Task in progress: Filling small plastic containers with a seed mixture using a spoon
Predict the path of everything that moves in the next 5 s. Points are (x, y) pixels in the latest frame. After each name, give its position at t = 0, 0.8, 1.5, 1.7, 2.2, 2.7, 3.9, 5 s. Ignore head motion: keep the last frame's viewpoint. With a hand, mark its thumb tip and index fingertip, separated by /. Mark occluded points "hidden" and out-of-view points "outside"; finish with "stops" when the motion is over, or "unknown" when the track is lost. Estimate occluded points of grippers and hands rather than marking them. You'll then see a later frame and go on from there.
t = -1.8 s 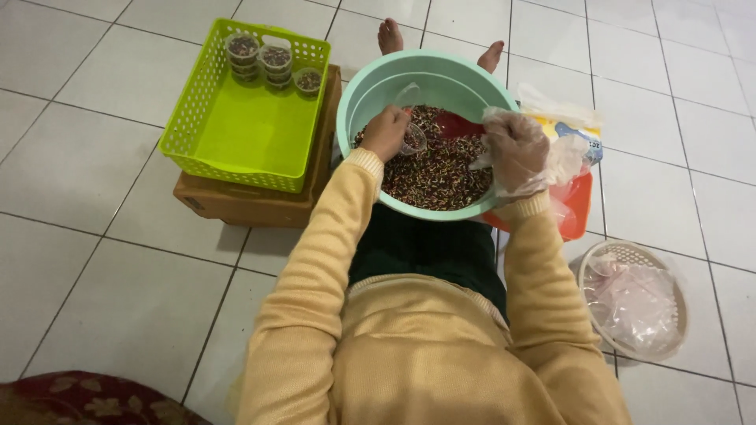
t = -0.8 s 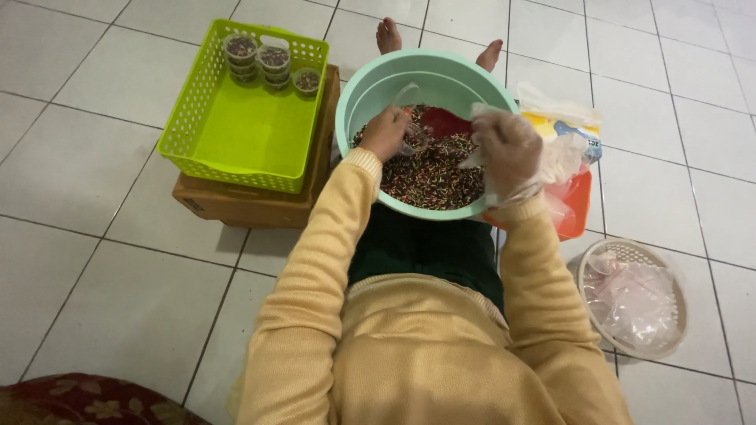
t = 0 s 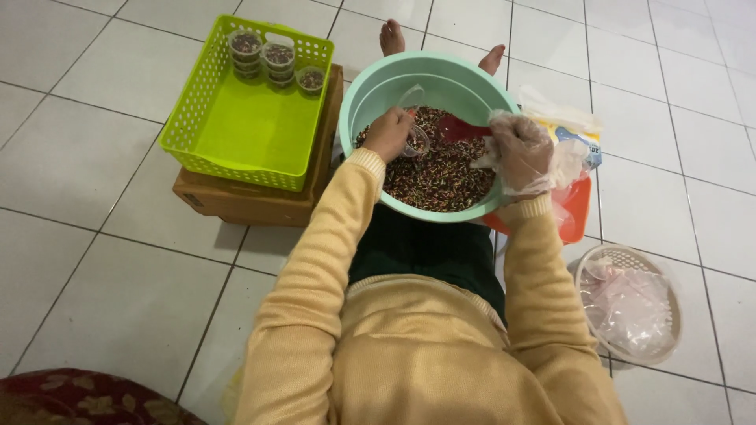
dark red plastic spoon: (461, 130) (461, 131) (472, 127) (465, 134) (465, 135) (458, 111) (461, 134) (464, 137)
left hand: (420, 120)/(417, 127) (415, 119)/(414, 128) (423, 100)/(425, 113) (415, 106)/(417, 117) (420, 114)/(415, 124) (418, 116)/(414, 125) stops
right hand: (478, 120)/(478, 130) (474, 121)/(476, 130) (480, 120)/(485, 123) (473, 123)/(483, 135) (469, 123)/(480, 132) (483, 106)/(483, 110) (471, 123)/(470, 130) (476, 125)/(480, 132)

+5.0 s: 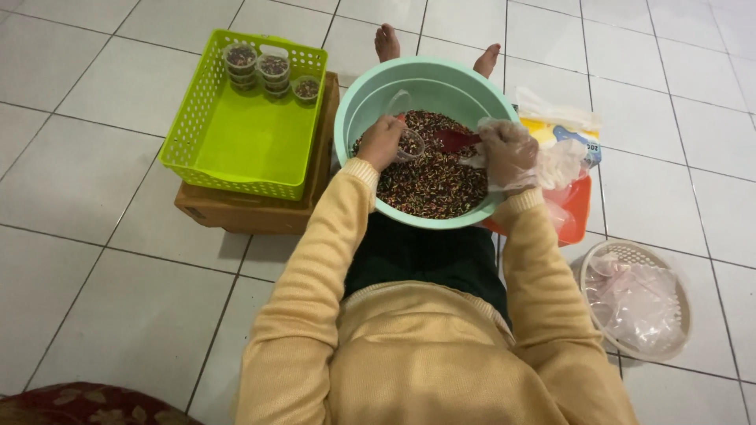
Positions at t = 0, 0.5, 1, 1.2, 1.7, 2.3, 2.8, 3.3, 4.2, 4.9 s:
dark red plastic spoon: (458, 141) (442, 127) (456, 139) (458, 144) (453, 130) (451, 131) (453, 137) (437, 130) (454, 136) (449, 142)
right hand: (470, 127)/(474, 134) (462, 127)/(459, 130) (456, 126)/(463, 134) (469, 130)/(473, 140) (480, 125)/(477, 131) (461, 125)/(461, 127) (468, 128)/(469, 136) (468, 126)/(463, 132) (482, 124)/(482, 134) (464, 134)/(460, 137)

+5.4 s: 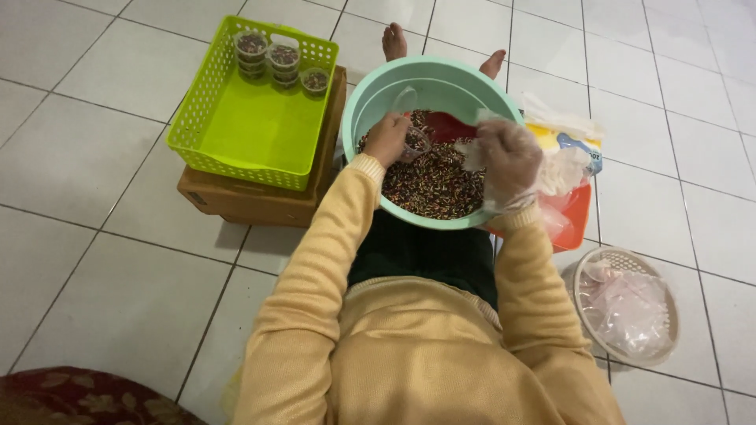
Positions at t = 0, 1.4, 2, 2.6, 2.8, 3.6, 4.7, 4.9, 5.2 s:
dark red plastic spoon: (452, 129) (459, 138) (459, 128) (463, 140) (458, 142) (462, 127) (465, 132) (477, 147) (474, 155)
left hand: (415, 121)/(411, 129) (415, 122)/(409, 133) (415, 122)/(409, 131) (411, 109)/(423, 126) (409, 113)/(418, 125) (419, 107)/(416, 119) (422, 125)/(416, 131) (420, 122)/(421, 134) (409, 117)/(412, 129)
right hand: (481, 125)/(475, 131) (468, 133)/(466, 134) (490, 122)/(484, 123) (470, 136)/(471, 136) (467, 136)/(469, 139) (486, 122)/(483, 128) (476, 133)/(478, 131) (479, 148)/(484, 142) (480, 142)/(487, 153)

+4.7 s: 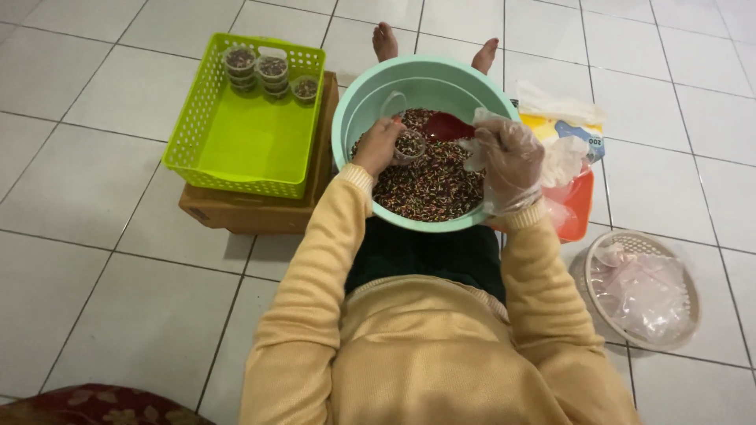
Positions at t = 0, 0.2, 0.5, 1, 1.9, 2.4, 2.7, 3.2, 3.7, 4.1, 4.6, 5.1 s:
dark red plastic spoon: (452, 128) (469, 141) (467, 150) (450, 127) (463, 136) (457, 125) (458, 143) (453, 131) (455, 121) (454, 141) (455, 127) (458, 122)
left hand: (411, 123)/(407, 130) (409, 121)/(412, 132) (398, 117)/(403, 129) (406, 127)/(406, 134) (407, 122)/(411, 133) (396, 112)/(410, 126) (395, 109)/(406, 123) (396, 118)/(401, 127) (403, 116)/(413, 129) (396, 116)/(405, 128) (402, 123)/(409, 128) (406, 108)/(405, 114)
right hand: (463, 128)/(466, 126) (472, 142)/(475, 135) (472, 136)/(479, 146) (472, 124)/(464, 133) (476, 122)/(478, 129) (474, 119)/(473, 127) (462, 126)/(470, 131) (484, 120)/(474, 131) (465, 124)/(466, 126) (460, 128)/(464, 135) (487, 118)/(484, 126) (467, 118)/(471, 117)

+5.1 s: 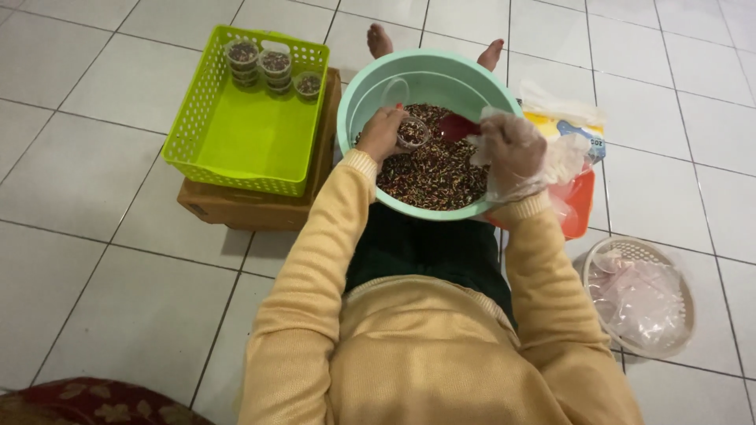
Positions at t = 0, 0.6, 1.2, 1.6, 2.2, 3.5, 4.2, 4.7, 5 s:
small clear plastic cup with hinged lid: (412, 132) (414, 126) (417, 125) (419, 120) stops
dark red plastic spoon: (462, 126) (468, 121) (458, 108) (459, 120) (459, 89) (465, 84) (474, 94) (467, 95) (460, 120)
left hand: (409, 109)/(409, 115) (406, 95)/(410, 107) (408, 95)/(414, 105) (405, 93)/(416, 103) (404, 96)/(417, 101) (427, 137)/(413, 95) stops
right hand: (471, 123)/(475, 122) (483, 110)/(485, 116) (483, 100)/(478, 106) (469, 111)/(472, 113) (478, 103)/(476, 101) (481, 91)/(484, 87) (518, 87)/(515, 88) (480, 96)/(480, 96) (465, 104)/(470, 108)

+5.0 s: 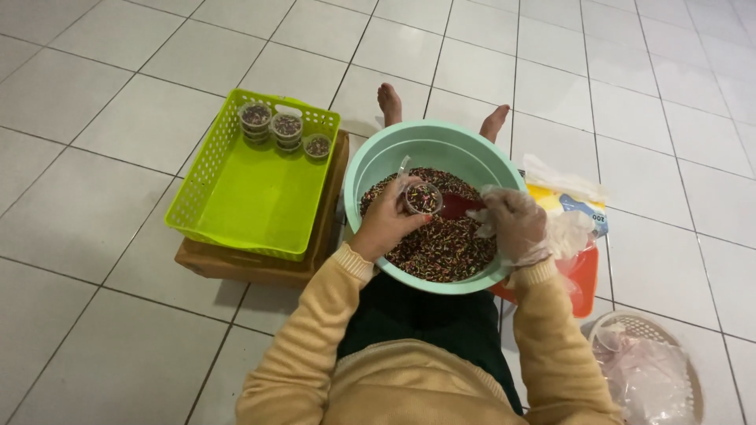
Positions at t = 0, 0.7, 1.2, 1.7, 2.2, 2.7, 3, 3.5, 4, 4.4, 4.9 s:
small clear plastic cup with hinged lid: (423, 199) (417, 200) (421, 200) (421, 199) (422, 201) (423, 201) (422, 199) (427, 199) (445, 232) (459, 237) (448, 201)
dark red plastic spoon: (463, 205) (446, 191) (461, 206) (474, 185) (466, 185) (464, 201) (461, 187) (459, 207) (450, 205) (450, 205) hidden
left hand: (431, 219)/(416, 177) (432, 220)/(417, 180) (429, 220)/(416, 178) (430, 219)/(414, 180) (432, 222)/(411, 178) (430, 221)/(414, 180) (430, 219)/(415, 180) (431, 220)/(415, 170) (440, 254)/(455, 224) (448, 242)/(455, 230) (445, 205)/(461, 180)
right hand: (469, 192)/(473, 194) (482, 209)/(473, 201) (487, 203)/(483, 197) (517, 183)/(514, 181) (487, 194)/(484, 195) (493, 194)/(489, 193) (489, 190)/(485, 194) (476, 204)/(472, 197) (481, 220)/(473, 206) (469, 234)/(453, 209) (456, 203)/(459, 190)

